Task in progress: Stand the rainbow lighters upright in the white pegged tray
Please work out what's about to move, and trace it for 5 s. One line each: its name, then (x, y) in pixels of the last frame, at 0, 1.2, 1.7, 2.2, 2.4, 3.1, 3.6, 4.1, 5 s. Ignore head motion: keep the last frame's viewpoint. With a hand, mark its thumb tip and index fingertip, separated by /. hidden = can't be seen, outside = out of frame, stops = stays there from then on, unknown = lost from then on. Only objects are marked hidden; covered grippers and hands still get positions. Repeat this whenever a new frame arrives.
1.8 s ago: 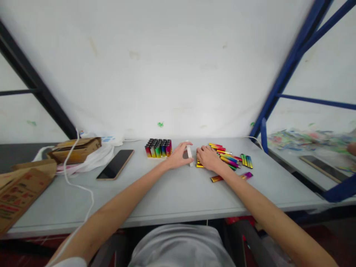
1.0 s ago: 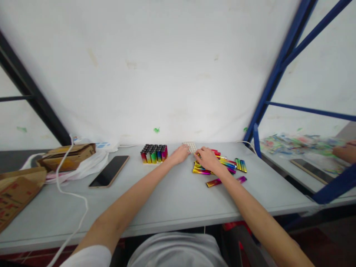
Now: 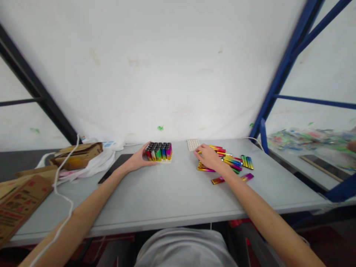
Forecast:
white pegged tray: hidden hidden (189, 159) (187, 159) (187, 159) (187, 158) (184, 158) (186, 159) (170, 145)
bunch of rainbow lighters: hidden (189, 158) (199, 165) (198, 162) (198, 162) (199, 165) (196, 163) (203, 165) (200, 166)
right hand: (195, 151)/(196, 153) (188, 151)/(189, 149) (190, 148)/(188, 142) (202, 147)/(202, 152) (202, 147)/(202, 152) (190, 155)/(187, 153) (195, 156)/(193, 158) (188, 161)/(186, 160) (193, 150)/(194, 150)

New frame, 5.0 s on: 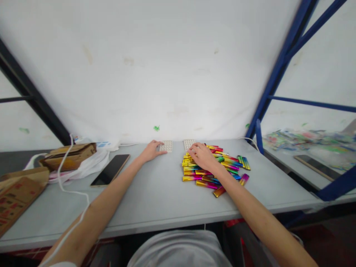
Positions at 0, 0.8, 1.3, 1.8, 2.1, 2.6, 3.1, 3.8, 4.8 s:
white pegged tray: (189, 145) (191, 145) (161, 176) (155, 179) (167, 167) (171, 166) (174, 165) (173, 165) (171, 167)
green-gold rainbow lighter: hidden hidden hidden hidden (198, 145) (195, 140) (178, 145) (183, 150) (169, 156)
left hand: (167, 152)/(164, 145) (187, 147)/(186, 147) (150, 170)/(153, 169) (151, 188)/(156, 170) (166, 177)/(165, 164) (173, 173)/(170, 162) (177, 172)/(173, 161) (173, 175)/(171, 161) (171, 175)/(172, 161)
right hand: (189, 151)/(190, 151) (209, 140)/(208, 141) (206, 145)/(204, 141) (197, 146)/(198, 143) (196, 149)/(197, 144) (191, 137)/(193, 131) (174, 142)/(176, 145) (178, 148)/(184, 155) (168, 157)/(171, 158)

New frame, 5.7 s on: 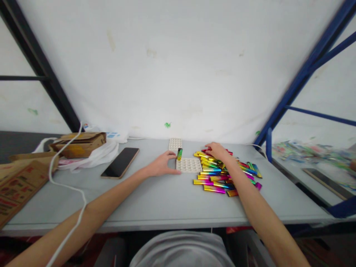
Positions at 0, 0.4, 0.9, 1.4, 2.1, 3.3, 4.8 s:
red-gold rainbow lighter: (206, 151) (205, 139) (195, 149) (193, 152) (181, 156) stops
magenta-gold rainbow lighter: (214, 189) (214, 189) (214, 189) (214, 189) (214, 189) (210, 184) (190, 152)
right hand: (207, 151)/(205, 148) (203, 140)/(203, 138) (189, 145)/(193, 155) (187, 148)/(191, 157) (181, 156)/(184, 159) (214, 185)/(209, 180) (191, 144)/(186, 155)

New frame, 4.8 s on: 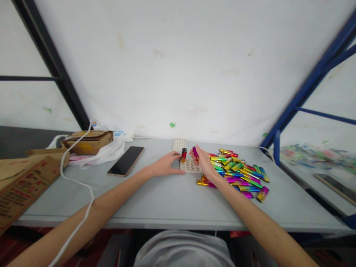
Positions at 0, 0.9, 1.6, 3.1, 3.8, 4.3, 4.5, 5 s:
magenta-gold rainbow lighter: (195, 153) (185, 158) stops
green-gold rainbow lighter: hidden hidden (218, 157) (194, 158) (190, 158) (184, 162) stops
right hand: (196, 145)/(190, 155) (183, 160)/(187, 158) (216, 158)/(215, 158) (189, 154)/(195, 165) (190, 153)/(190, 161) (185, 161)/(188, 165) (185, 162)/(188, 163) (210, 153)/(208, 150)

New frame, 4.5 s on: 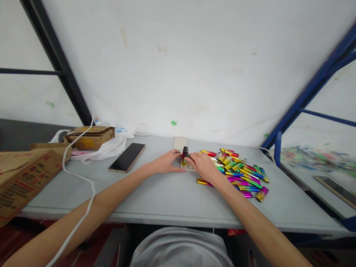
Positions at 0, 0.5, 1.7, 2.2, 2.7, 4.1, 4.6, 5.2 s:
red-gold rainbow lighter: (209, 153) (210, 153) (200, 153) (201, 156) (193, 160) (184, 163) stops
red-gold rainbow lighter: hidden hidden hidden hidden hidden (221, 155) (220, 153) (207, 146)
right hand: (185, 161)/(188, 162) (210, 152)/(208, 149) (198, 145)/(199, 156) (195, 153)/(201, 162) (189, 155)/(194, 163) (216, 157)/(217, 155) (217, 151)/(219, 153) (204, 149)/(203, 148)

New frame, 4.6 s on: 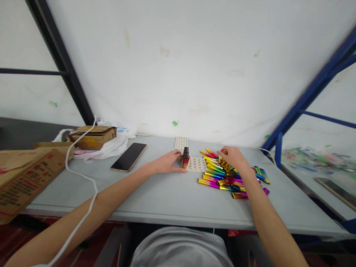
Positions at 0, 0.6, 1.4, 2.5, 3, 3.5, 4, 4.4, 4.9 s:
red-gold rainbow lighter: (221, 154) (208, 146) (205, 154) (198, 152) (191, 154) stops
red-gold rainbow lighter: hidden hidden hidden (215, 155) (215, 155) (214, 154) (213, 153) (210, 149) (208, 148)
right hand: (218, 151)/(220, 153) (206, 150)/(204, 149) (202, 148)/(203, 157) (198, 147)/(193, 147) (190, 154)/(190, 150) (205, 150)/(203, 143) (214, 155)/(212, 152) (211, 142)/(210, 140) (206, 142)/(205, 151)

